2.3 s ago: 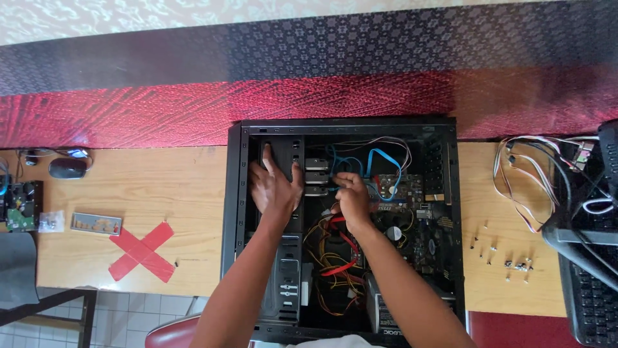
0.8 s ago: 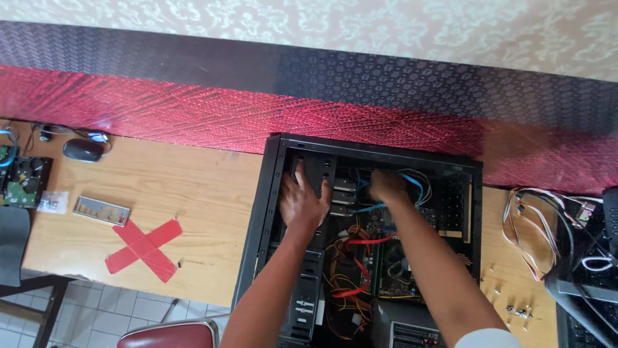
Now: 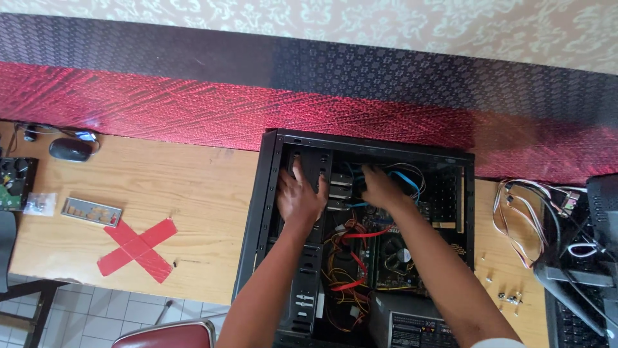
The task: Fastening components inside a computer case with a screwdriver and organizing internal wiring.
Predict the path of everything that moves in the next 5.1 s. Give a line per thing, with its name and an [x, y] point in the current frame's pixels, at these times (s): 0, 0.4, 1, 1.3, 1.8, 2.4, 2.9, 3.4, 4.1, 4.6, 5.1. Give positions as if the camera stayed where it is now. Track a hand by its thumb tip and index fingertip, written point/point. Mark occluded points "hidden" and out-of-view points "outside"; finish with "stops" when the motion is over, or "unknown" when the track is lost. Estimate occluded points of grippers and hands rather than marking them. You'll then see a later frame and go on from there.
left hand: [322, 179]/[296, 158] [320, 179]/[294, 159] [322, 180]/[296, 159] [323, 180]/[296, 159] [323, 180]/[297, 159] [324, 179]/[296, 154] [324, 179]/[297, 155] [322, 179]/[296, 155] [347, 205]/[313, 155] [357, 195]/[320, 165] [363, 186]/[323, 161]
right hand: [365, 193]/[363, 166] [358, 223]/[365, 200] [352, 222]/[362, 190] [351, 221]/[361, 190] [351, 220]/[359, 191] [350, 219]/[357, 192] [347, 220]/[358, 192] [357, 222]/[365, 191] [484, 271]/[493, 243] [452, 267]/[475, 234] [444, 265]/[447, 245]

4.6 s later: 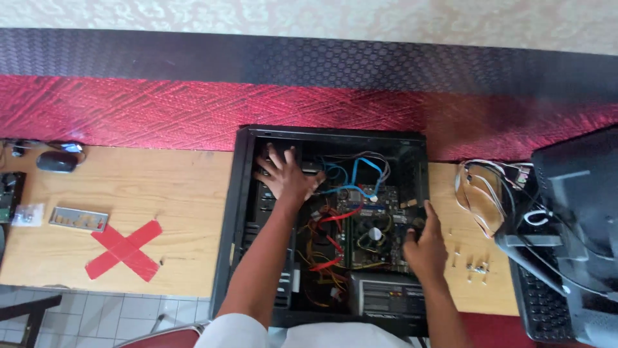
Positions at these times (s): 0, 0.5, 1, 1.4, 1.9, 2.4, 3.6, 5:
multicolored power wires with white connector: [326, 281] [326, 281] [326, 281] [326, 281] [326, 281] [326, 281] [316, 271] [329, 276]
left hand: [324, 176]/[290, 152] [330, 170]/[292, 149] [312, 166]/[300, 145] [315, 177]/[299, 147] [324, 174]/[308, 155] [249, 236]/[227, 227] [245, 232]/[225, 223] [312, 214]/[315, 224]
right hand: [412, 232]/[428, 200] [405, 231]/[407, 214] [407, 231]/[409, 215] [411, 230]/[411, 219] [408, 230]/[408, 219] [415, 238]/[416, 224] [317, 277]/[320, 270] [334, 247]/[335, 235]

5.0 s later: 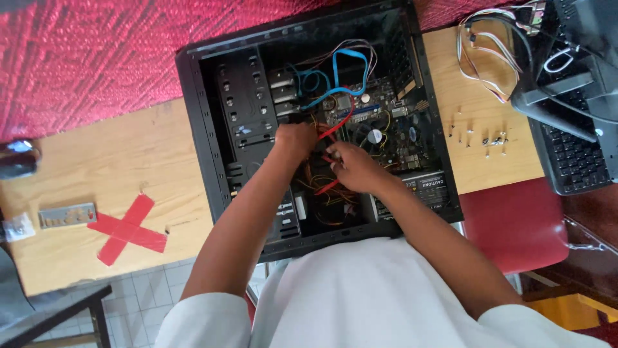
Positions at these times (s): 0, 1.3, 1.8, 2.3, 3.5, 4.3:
left hand: [301, 137]/[308, 147] [302, 135]/[297, 136] [310, 131]/[298, 138] [317, 141]/[308, 142] [310, 135]/[315, 124] [300, 155]/[313, 147]
right hand: [332, 163]/[329, 149] [347, 139]/[347, 143] [352, 148]/[350, 150] [345, 142]/[340, 139] [345, 174]/[341, 154] [341, 167]/[333, 152]

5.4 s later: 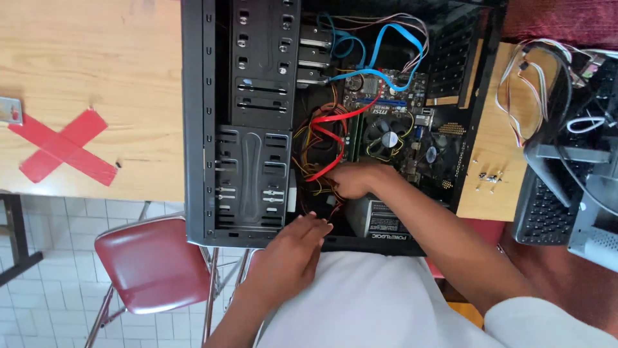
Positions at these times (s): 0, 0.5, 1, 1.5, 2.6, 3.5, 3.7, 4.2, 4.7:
multicolored power wires with white connector: [323, 193] [320, 184] [335, 177] [350, 179] [334, 199] [314, 185] [310, 184] [310, 184] [314, 187]
left hand: [318, 244]/[332, 226] [344, 207]/[341, 180] [345, 187]/[336, 178] [328, 178]/[335, 173] [286, 201]/[303, 201] [243, 182]/[248, 177] [247, 183]/[252, 180] [246, 185]/[252, 182] [214, 214]/[156, 174]
right hand: [340, 188]/[322, 182] [420, 146]/[402, 145] [463, 142]/[474, 127] [462, 142]/[473, 133] [351, 211]/[350, 209] [323, 210]/[329, 217] [315, 216]/[321, 220] [319, 210]/[309, 209] [325, 206]/[334, 208]

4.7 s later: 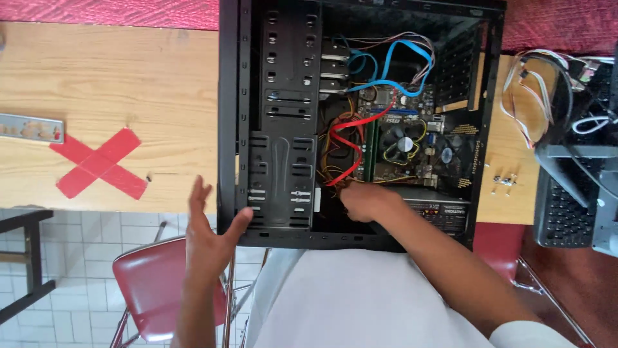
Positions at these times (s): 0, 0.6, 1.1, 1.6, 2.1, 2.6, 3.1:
black open computer case: [355, 118] [355, 118] [355, 118] [355, 118] [355, 118] [355, 132] [354, 135]
multicolored power wires with white connector: [341, 188] [331, 187] [318, 203] [304, 192] stops
left hand: [252, 212]/[197, 178] [252, 214]/[210, 188] [256, 222]/[207, 199] [252, 212]/[215, 196] [224, 238]/[213, 212] [233, 218]/[226, 179] [267, 146]/[225, 145]
right hand: [347, 212]/[356, 214] [341, 213]/[340, 204] [335, 200]/[332, 180] [320, 211]/[322, 186] [321, 209]/[324, 172] [480, 114]/[493, 87] [463, 123]/[468, 121]

